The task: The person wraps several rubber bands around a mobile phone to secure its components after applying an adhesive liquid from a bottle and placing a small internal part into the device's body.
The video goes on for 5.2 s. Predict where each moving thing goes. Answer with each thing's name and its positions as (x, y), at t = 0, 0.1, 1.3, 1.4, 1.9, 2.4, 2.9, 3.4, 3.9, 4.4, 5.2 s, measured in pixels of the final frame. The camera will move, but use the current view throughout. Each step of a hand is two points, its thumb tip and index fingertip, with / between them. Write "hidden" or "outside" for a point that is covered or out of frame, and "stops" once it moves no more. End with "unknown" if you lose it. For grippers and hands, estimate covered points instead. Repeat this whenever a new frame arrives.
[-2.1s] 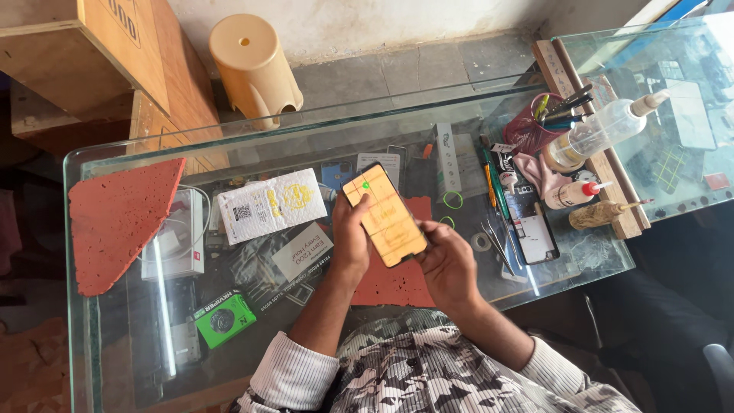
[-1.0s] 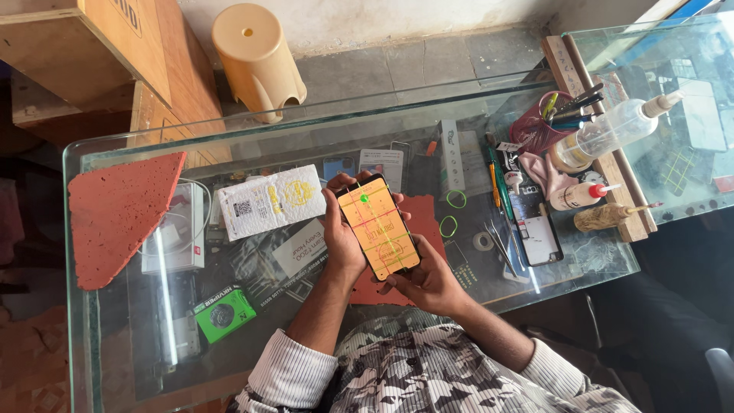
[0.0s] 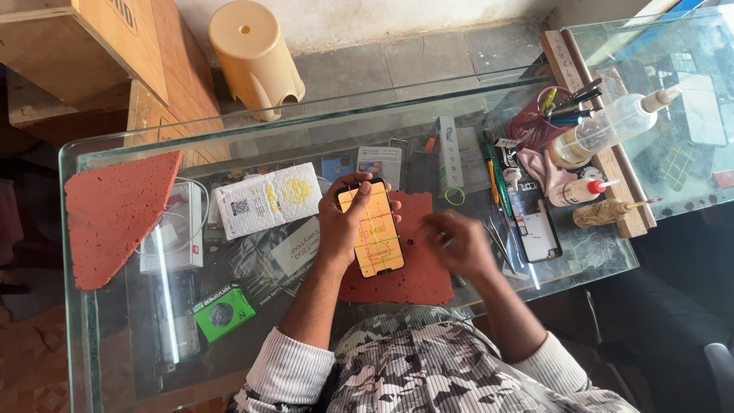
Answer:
smartphone with printed screen film: (372, 229) (370, 228) (351, 218) (348, 218) (361, 220) (364, 216) (379, 231) (380, 229) (380, 230) (379, 229) (413, 218)
green rubber band: (454, 196) (453, 196) (386, 232) (381, 230) (371, 215) (375, 211) (392, 220) (394, 222) (395, 223) (394, 223) hidden
left hand: (368, 186)/(370, 178) (371, 188)/(371, 180) (325, 179)/(330, 180) (318, 176)/(325, 177) (331, 178)/(332, 175) (303, 182)/(338, 167) (339, 190)/(366, 183) (338, 184)/(363, 180) (338, 182)/(365, 177) (336, 183)/(356, 182) (314, 195)/(289, 159)
right hand: (425, 240)/(420, 228) (450, 208)/(450, 204) (417, 245)/(415, 243) (415, 248)/(413, 245) (410, 245)/(405, 232) (408, 250)/(402, 238) (398, 249)/(404, 203) (402, 268)/(411, 199) (392, 284)/(405, 210) (378, 285)/(402, 211) (414, 255)/(431, 202)

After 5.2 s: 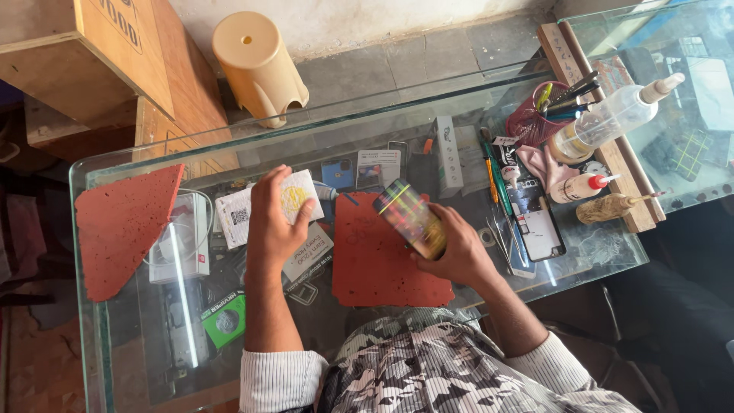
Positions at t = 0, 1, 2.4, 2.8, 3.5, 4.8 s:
smartphone with printed screen film: (413, 219) (392, 258) stops
white padded pouch with yellow print: (275, 208) (299, 201) (341, 210) (332, 212) (316, 217) (375, 210)
black phone back cover with white interior: (538, 223) (536, 223) (460, 203) (416, 202) (397, 209) (399, 204)
left hand: (313, 201)/(287, 166) (324, 204)/(303, 174) (377, 236)/(357, 180) (357, 232)/(344, 181) (334, 234)/(329, 194) (340, 219)/(360, 176)
right hand: (416, 256)/(431, 203) (510, 227)/(529, 219) (461, 234)/(486, 186) (426, 230)/(433, 174) (403, 232)/(407, 188) (407, 190)/(378, 194)

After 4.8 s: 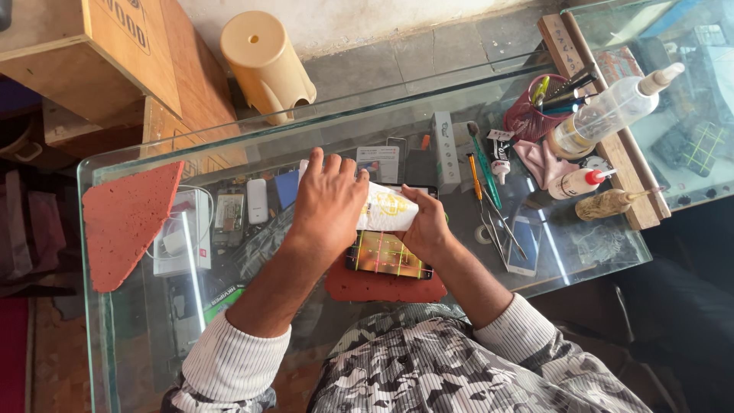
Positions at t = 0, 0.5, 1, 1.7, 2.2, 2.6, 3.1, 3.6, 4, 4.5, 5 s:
white padded pouch with yellow print: (373, 205) (341, 201) (301, 205) stops
black internal phone part: hidden (402, 208) (415, 199) (407, 198) (422, 195) (445, 199) (405, 200) (404, 208) (403, 206) (400, 210) (381, 201)
small silver metal plate: hidden hidden (429, 191) (431, 200) (430, 189) (428, 195) (426, 205) (424, 214) (427, 213) (425, 215) (415, 213)
left hand: (338, 214)/(358, 172) (326, 225)/(344, 170) (319, 226)/(294, 177) (320, 229)/(294, 180) stops
right hand: (407, 186)/(378, 190) (412, 195)/(393, 191) (432, 196)/(428, 182) (431, 212)/(423, 206) (446, 190)/(444, 182) (453, 194)/(454, 183) (417, 210)/(417, 199) (415, 218)/(413, 203) (416, 219)/(413, 202) (411, 223)/(404, 206) (401, 215)/(394, 199)

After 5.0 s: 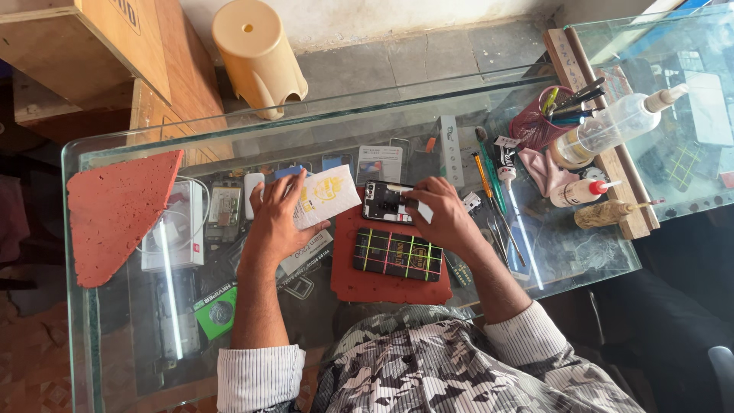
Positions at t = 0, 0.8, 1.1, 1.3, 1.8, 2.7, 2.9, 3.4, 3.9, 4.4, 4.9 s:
white padded pouch with yellow print: (312, 201) (313, 204) (310, 207) (310, 206) (320, 208) (313, 207) (316, 207) (346, 214) (348, 209) (341, 248) (319, 235)
small silver metal plate: (424, 212) (455, 186) (460, 205) (472, 205) (418, 199) (427, 194) (423, 201) hidden hidden hidden hidden
left hand: (329, 229)/(302, 173) (323, 232)/(308, 173) (327, 234)/(306, 182) (336, 241)/(307, 182) (344, 247)/(320, 181) (335, 245)/(318, 176) (340, 245)/(323, 176) (362, 244)/(351, 182) (363, 233)/(348, 175) (366, 226)/(360, 188) (316, 202)/(309, 185)
right hand: (410, 214)/(403, 198) (452, 190)/(441, 177) (469, 220)/(461, 191) (466, 208)/(466, 193) (412, 202)/(416, 190) (441, 228)/(443, 178) (439, 233)/(438, 181) (403, 245)/(402, 189) (366, 244)/(375, 212) (391, 220)/(382, 211) (448, 225)/(447, 220)

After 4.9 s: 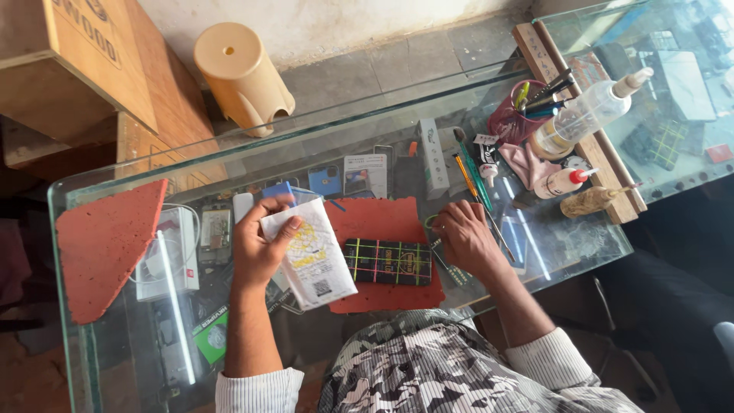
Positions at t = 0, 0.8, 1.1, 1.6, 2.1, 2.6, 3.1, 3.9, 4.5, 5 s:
white padded pouch with yellow print: (309, 254) (351, 293) (379, 270) (352, 243) (368, 247) (360, 239) (387, 268) (387, 305) (350, 271) (284, 259)
green rubber band: (434, 223) (416, 232) (421, 231) (351, 256) (368, 245) (433, 208) (387, 255) hidden hidden hidden
left hand: (302, 221)/(294, 206) (360, 256)/(360, 250) (386, 254)/(379, 238) (314, 234)/(307, 224) (322, 244)/(330, 233) (328, 244)/(329, 240) (348, 260)/(358, 255) (404, 264)/(400, 242) (329, 219)/(329, 216) (292, 215)/(290, 215)
right hand: (439, 231)/(436, 226) (504, 217)/(499, 239) (393, 265)/(403, 213) (389, 272)/(406, 251) (421, 247)/(443, 255) (505, 188)/(502, 168) (409, 261)/(415, 252) (397, 274)/(403, 244) (433, 266)/(437, 241) (451, 237)/(455, 222)

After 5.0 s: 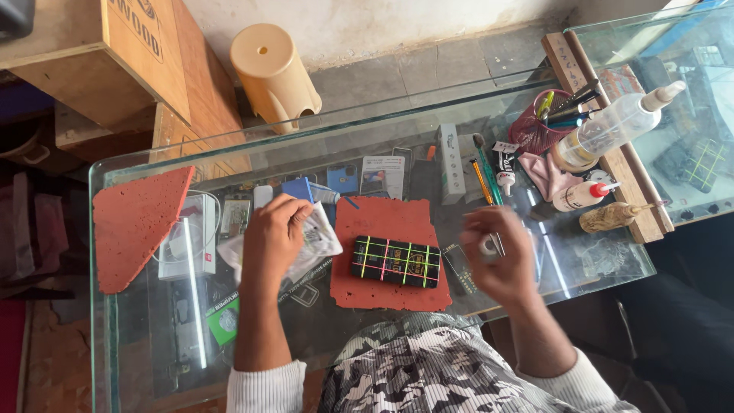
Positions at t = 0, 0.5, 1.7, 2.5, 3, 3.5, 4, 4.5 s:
smartphone with printed screen film: (396, 262) (383, 247) (386, 227) (353, 217) (363, 231) (361, 235) (355, 226) (359, 226)
white padded pouch with yellow print: (296, 247) (280, 248) stops
left hand: (306, 204)/(305, 204) (328, 209)/(320, 192) (361, 196)/(403, 214) (353, 200)/(357, 195) (379, 209)/(378, 208) (384, 213)/(384, 213) (330, 198)/(367, 196) (333, 202)/(367, 201)
right hand: (463, 237)/(467, 222) (392, 279)/(402, 229) (413, 204)/(404, 188) (386, 239)/(392, 218) (395, 223)/(396, 231) (396, 225)/(398, 232) (385, 231)/(384, 215) (377, 250)/(381, 214)

